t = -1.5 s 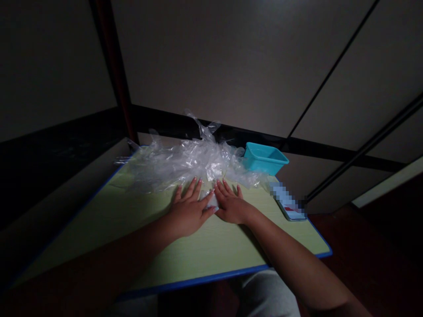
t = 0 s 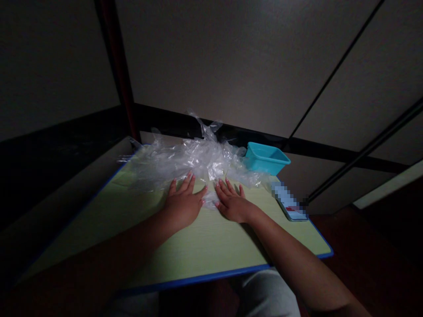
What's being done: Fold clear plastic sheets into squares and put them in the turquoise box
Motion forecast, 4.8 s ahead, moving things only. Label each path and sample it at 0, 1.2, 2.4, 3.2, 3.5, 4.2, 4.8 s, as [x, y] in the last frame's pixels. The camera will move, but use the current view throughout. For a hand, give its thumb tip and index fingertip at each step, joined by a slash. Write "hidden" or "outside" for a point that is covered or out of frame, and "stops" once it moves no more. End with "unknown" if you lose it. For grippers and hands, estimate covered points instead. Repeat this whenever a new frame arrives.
left hand: [203, 200]/[207, 188] [214, 211]/[212, 192] [215, 210]/[214, 190] unknown
right hand: [215, 204]/[216, 184] [216, 200]/[218, 178] [221, 201]/[223, 180] [222, 206]/[223, 180] [215, 205]/[216, 178] [219, 194]/[223, 175] [214, 195]/[221, 172]

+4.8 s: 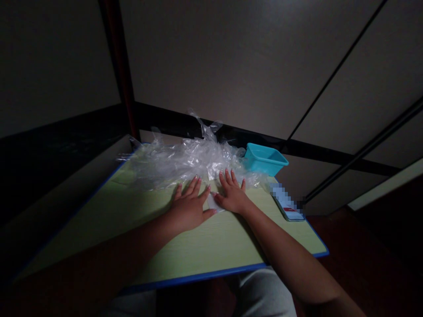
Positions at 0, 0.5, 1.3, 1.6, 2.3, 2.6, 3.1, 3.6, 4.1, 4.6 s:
left hand: [215, 210]/[210, 187] [214, 210]/[210, 187] [216, 208]/[217, 189] [215, 207]/[219, 193] [215, 210]/[216, 194] unknown
right hand: [213, 195]/[220, 172] [218, 192]/[219, 173] [222, 188]/[223, 172] [218, 204]/[222, 177] [220, 209]/[224, 178] [225, 213]/[227, 176] [222, 212]/[224, 177] [220, 199]/[224, 176] [223, 194]/[226, 176] [221, 195]/[226, 175]

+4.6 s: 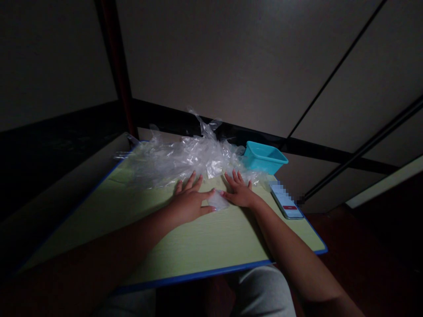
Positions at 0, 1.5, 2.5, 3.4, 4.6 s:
left hand: [214, 210]/[216, 191] [212, 190]/[208, 195] [204, 192]/[206, 191] [212, 198]/[207, 195] [208, 189]/[208, 189]
right hand: [220, 193]/[225, 173] [223, 188]/[220, 182] [218, 193]/[219, 188] [222, 189]/[223, 186] [219, 192]/[220, 191]

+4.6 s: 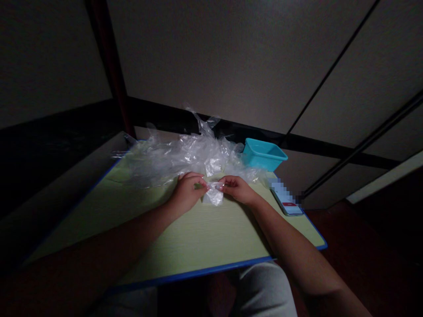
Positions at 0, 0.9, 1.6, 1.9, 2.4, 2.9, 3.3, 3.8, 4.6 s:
folded clear plastic square: [213, 194] [217, 182] [270, 150] [292, 150] [288, 150] [308, 149] [299, 148] [274, 152] [234, 195]
turquoise plastic box: [264, 155] [264, 155] [264, 155] [261, 153] [260, 151] [264, 129] [233, 151] [228, 181] [230, 184]
left hand: [207, 187]/[207, 187] [207, 185]/[205, 188] [237, 143]/[235, 148] [252, 137]/[246, 136] [256, 141]/[251, 141] [253, 116]/[247, 117] [207, 142]/[205, 137] [200, 177]/[197, 165] [202, 180]/[199, 167]
right hand: [218, 190]/[219, 189] [221, 185]/[227, 184] [274, 151]/[272, 158] [296, 153]/[290, 157] [292, 154]/[287, 157] [315, 155]/[305, 158] [308, 154]/[298, 161] [280, 154]/[281, 161] [239, 192]/[231, 189]

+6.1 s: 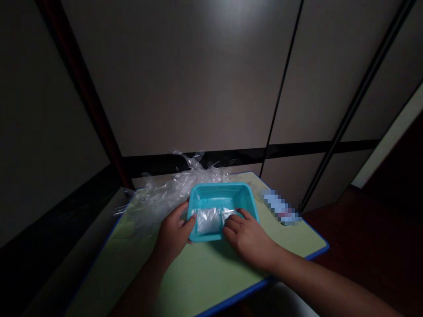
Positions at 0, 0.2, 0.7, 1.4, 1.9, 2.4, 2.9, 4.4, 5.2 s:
turquoise plastic box: [222, 210] [224, 202] [269, 163] [250, 173] [248, 174] [252, 175] stops
clear plastic sheet: hidden hidden hidden hidden hidden hidden [194, 221] [214, 235] [217, 239]
left hand: [196, 215]/[192, 203] [195, 209]/[193, 201] [192, 212]/[193, 207] [191, 212]/[190, 199] [181, 206]/[172, 191] [105, 205]/[130, 188] [179, 207]/[179, 206] [209, 235]/[207, 211] [211, 260]/[205, 218]
right hand: [225, 238]/[228, 238] [232, 222]/[233, 227] [272, 167]/[275, 167] [255, 175]/[255, 174] [251, 176]/[252, 167] [186, 219]/[189, 198] [208, 201]/[209, 203] [220, 184]/[214, 195] [226, 187]/[221, 196]

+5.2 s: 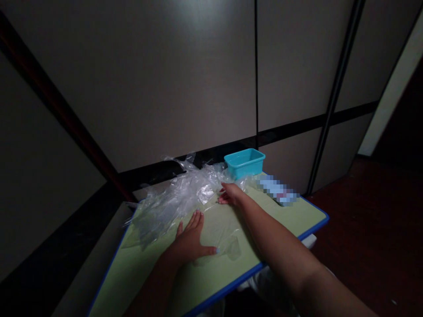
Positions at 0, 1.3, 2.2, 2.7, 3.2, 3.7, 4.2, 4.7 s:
clear plastic sheet: [220, 232] [219, 238] [212, 240] [210, 239] [212, 236] [214, 234] [219, 237] [218, 239]
left hand: [215, 251]/[205, 214] [202, 220]/[198, 218] [186, 205]/[199, 204] [186, 205]/[199, 207] [188, 206]/[198, 208] [193, 208]/[199, 214] [217, 243]/[210, 217] [212, 260]/[206, 217]
right hand: [221, 181]/[219, 190] [214, 210]/[212, 210] [199, 211]/[200, 208] [200, 213]/[203, 201] [201, 196]/[200, 198] [208, 193]/[211, 198] [214, 179]/[204, 189] [218, 181]/[211, 190]

